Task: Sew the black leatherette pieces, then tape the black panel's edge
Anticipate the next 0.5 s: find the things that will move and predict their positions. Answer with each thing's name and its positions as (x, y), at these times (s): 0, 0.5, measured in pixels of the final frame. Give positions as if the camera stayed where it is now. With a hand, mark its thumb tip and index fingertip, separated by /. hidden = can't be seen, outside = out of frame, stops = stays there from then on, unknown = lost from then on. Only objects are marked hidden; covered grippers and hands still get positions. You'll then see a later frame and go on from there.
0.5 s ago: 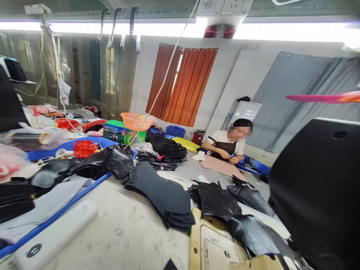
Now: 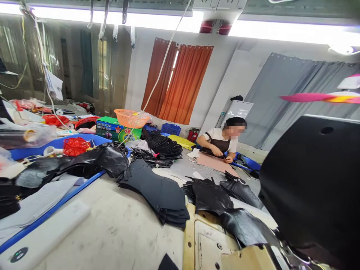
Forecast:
black fabric panel: (167, 263) outside

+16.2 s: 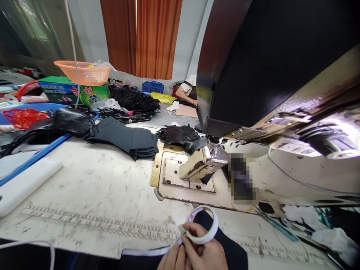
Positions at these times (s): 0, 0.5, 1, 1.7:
black fabric panel: (211, 248) (206, 249) (202, 251) (207, 248)
white tape roll: (201, 225) (211, 206) (209, 205) (216, 199)
right hand: (183, 235)/(180, 231) (199, 215)/(196, 214) (197, 214)/(193, 214) (202, 204)/(199, 203)

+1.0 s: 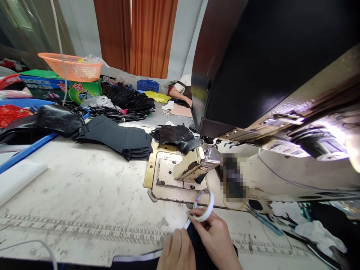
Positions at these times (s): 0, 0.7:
white tape roll: (203, 205) (210, 199)
right hand: (192, 214)/(188, 214) (196, 204)/(193, 203)

